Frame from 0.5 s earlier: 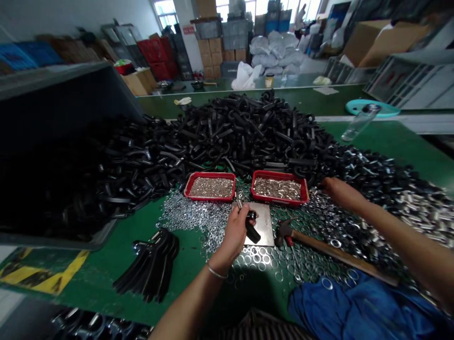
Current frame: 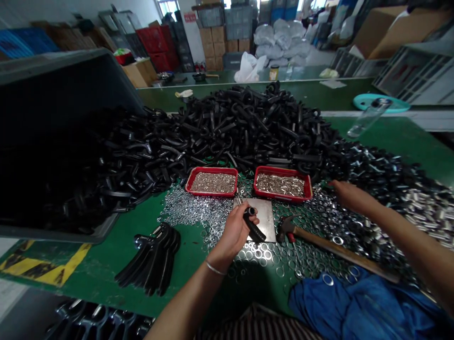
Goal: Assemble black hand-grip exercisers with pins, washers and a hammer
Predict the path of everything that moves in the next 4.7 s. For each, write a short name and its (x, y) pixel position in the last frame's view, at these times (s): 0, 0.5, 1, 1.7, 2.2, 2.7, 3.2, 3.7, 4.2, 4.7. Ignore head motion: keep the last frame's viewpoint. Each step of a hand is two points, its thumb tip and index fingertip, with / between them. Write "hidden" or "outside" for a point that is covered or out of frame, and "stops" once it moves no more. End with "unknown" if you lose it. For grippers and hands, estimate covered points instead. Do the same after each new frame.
black grip handle with metal spring: (253, 226) (251, 225) (255, 224) (255, 217) (251, 220) (250, 222) (253, 225) (259, 218) (254, 221) (254, 221)
wooden-handled claw hammer: (328, 246) (328, 246) (328, 246) (328, 246) (328, 246) (328, 246) (328, 246) (328, 246) (318, 238) (316, 229)
left hand: (249, 202)/(248, 208) (248, 201)/(247, 207) (251, 201)/(252, 207) (256, 208)/(253, 213) (251, 209)/(253, 209) (248, 209)/(249, 212) (248, 212)/(249, 216) (265, 217)/(260, 216) (267, 182)/(268, 187) (261, 190)/(262, 189)

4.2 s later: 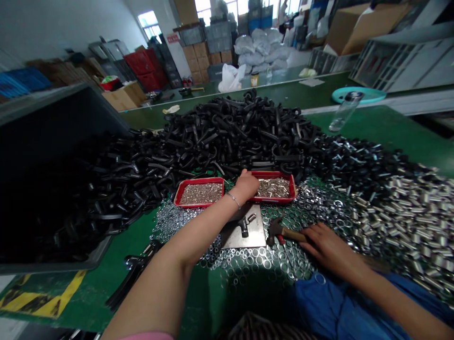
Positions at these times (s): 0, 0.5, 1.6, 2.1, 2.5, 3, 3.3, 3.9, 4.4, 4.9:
black grip handle with metal spring: (245, 227) (245, 227) (241, 225) (247, 220) (255, 220) (252, 212) (253, 228) (247, 231) stops
black hooked grip handle: hidden hidden hidden hidden hidden hidden (204, 177) (228, 231) (232, 209) (232, 213)
wooden-handled claw hammer: (305, 238) (301, 230) (279, 224) hidden hidden hidden hidden (284, 260) stops
left hand: (254, 186)/(256, 191) (246, 196)/(247, 195) (247, 237)/(239, 210) (248, 220)/(236, 199) (199, 173)/(197, 173) (189, 159)/(192, 153) (197, 186)/(202, 182) (225, 204)/(233, 209) (232, 204)/(237, 211) (234, 213)/(235, 211)
right hand: (301, 243)/(301, 241) (299, 235)/(297, 228) (277, 228)/(269, 212) (245, 208)/(239, 204) (256, 193)/(251, 198) (251, 199)/(247, 206) (248, 196)/(247, 205) (239, 207)/(242, 209) (239, 207)/(243, 210) (238, 213)/(239, 215)

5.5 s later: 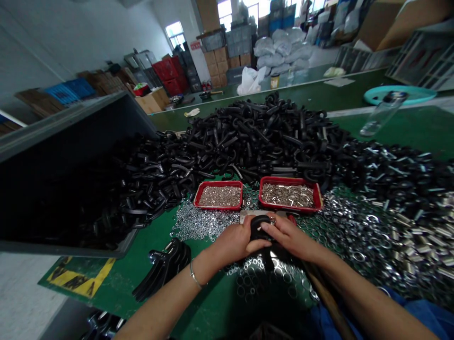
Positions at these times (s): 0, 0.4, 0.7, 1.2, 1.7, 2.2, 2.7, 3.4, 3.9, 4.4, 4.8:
black grip handle with metal spring: (267, 253) (258, 251) (260, 249) (260, 249) (260, 249) (260, 249) (259, 249) (268, 244) (256, 243) (256, 237) (256, 236)
black hooked grip handle: (255, 226) (254, 233) (253, 233) (253, 233) (253, 233) (253, 233) (256, 227) (257, 225) (265, 243) (271, 239) (271, 240)
wooden-handled claw hammer: (315, 282) (315, 282) (315, 282) (315, 282) (315, 282) (315, 282) (315, 282) (310, 250) (357, 259) (351, 258) (346, 257)
red-handled screwdriver: hidden hidden (294, 228) (294, 228) (294, 228) (294, 228) (294, 228) (294, 228) (294, 228) (296, 217) (273, 214)
left hand: (269, 244)/(259, 219) (267, 241)/(258, 224) (270, 200)/(266, 200) unknown
right hand: (264, 223)/(261, 228) (263, 222)/(262, 213) (282, 195)/(285, 195) (283, 193)/(282, 194) (286, 211)/(280, 210) (273, 220)/(273, 223) (278, 224)/(284, 219) (297, 241)/(297, 235) (338, 236)/(339, 237) (291, 221)/(299, 218) (268, 214)/(271, 214)

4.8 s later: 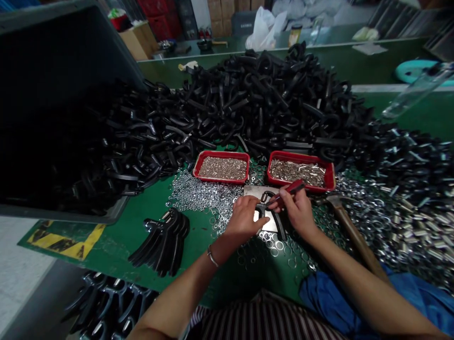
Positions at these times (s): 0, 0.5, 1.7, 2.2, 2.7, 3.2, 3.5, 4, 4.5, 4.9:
black grip handle with metal spring: (261, 212) (261, 213) (259, 218) (259, 218) (260, 222) (260, 217) stops
wooden-handled claw hammer: (355, 237) (355, 237) (355, 237) (355, 237) (355, 237) (355, 237) (355, 237) (360, 228) (322, 218) (314, 220)
red-handled screwdriver: (287, 191) (276, 195) hidden hidden hidden (299, 208) (299, 208) (299, 208) (299, 208) hidden
left hand: (267, 220)/(262, 204) (268, 219)/(262, 203) (215, 168)/(217, 171) (223, 167)/(225, 168) (267, 205)/(263, 207) (265, 212)/(270, 205) (258, 215)/(267, 205) (217, 166)/(218, 168) (218, 165)/(220, 164) (258, 193)/(262, 194)
right hand: (281, 190)/(283, 191) (267, 198)/(272, 196) (238, 171)/(239, 174) (233, 165)/(234, 165) (272, 207)/(272, 209) (271, 210)/(269, 210) (283, 216)/(274, 208) (356, 231)/(365, 235) (304, 222)/(299, 217) (307, 219)/(307, 226)

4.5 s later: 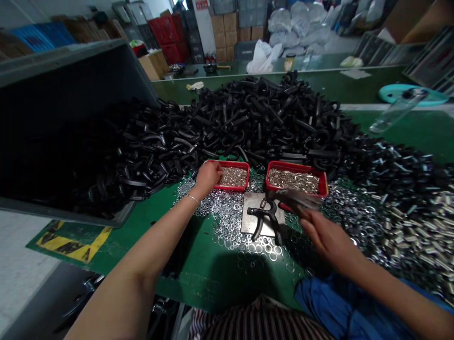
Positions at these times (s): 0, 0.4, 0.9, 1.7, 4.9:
stack of assembled black hand grips: (177, 253) (177, 253) (177, 253) (177, 253) (157, 254)
left hand: (220, 173)/(223, 173) (257, 199)/(260, 200) (264, 197)/(266, 198) (265, 200)/(265, 201) (149, 279)/(156, 255)
right hand: (298, 225)/(294, 221) (301, 223)/(302, 230) (305, 224)/(301, 230) (304, 223)/(300, 227) (160, 243)/(170, 228)

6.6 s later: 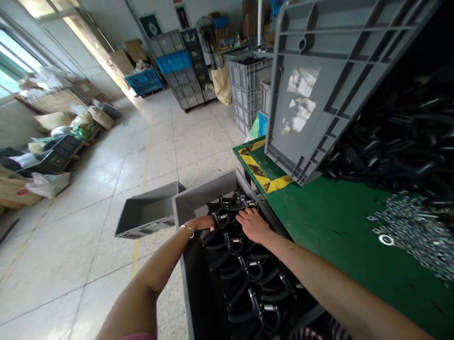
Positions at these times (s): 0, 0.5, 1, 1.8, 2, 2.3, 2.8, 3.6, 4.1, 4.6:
stack of assembled black hand grips: (224, 223) (226, 223) (248, 220) hidden hidden hidden hidden hidden hidden hidden
right hand: (244, 222)/(237, 220) (240, 234)/(231, 230) outside unknown

